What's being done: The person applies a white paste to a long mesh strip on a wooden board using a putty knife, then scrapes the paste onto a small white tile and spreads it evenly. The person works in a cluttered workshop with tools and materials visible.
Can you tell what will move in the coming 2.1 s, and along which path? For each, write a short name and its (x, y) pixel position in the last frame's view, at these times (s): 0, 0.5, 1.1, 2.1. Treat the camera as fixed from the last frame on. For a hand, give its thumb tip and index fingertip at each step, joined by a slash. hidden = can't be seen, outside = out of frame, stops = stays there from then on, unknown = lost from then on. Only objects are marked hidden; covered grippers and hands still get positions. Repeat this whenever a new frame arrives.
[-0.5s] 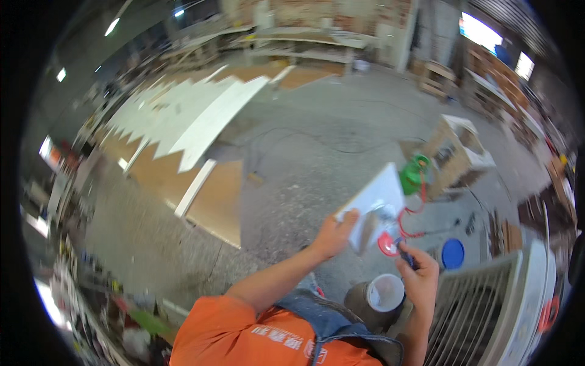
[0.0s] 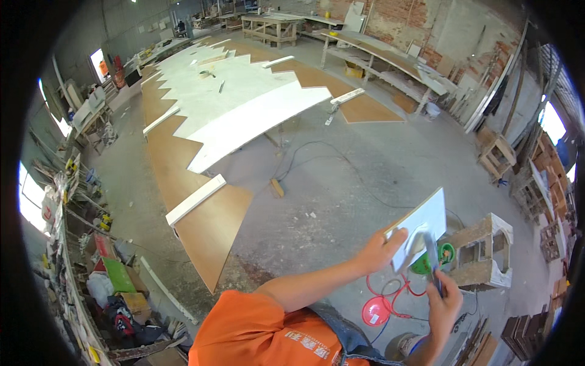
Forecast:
small white tile: (419, 229) (424, 161) (442, 146) (413, 76)
putty knife with blue handle: (434, 264) (433, 209) (457, 148) (431, 85)
left hand: (400, 230)/(405, 228) (408, 164)/(406, 160) (441, 134)/(436, 142) (410, 76)/(407, 77)
right hand: (423, 295)/(430, 281) (441, 219)/(433, 214) (466, 151)/(460, 148) (436, 88)/(433, 85)

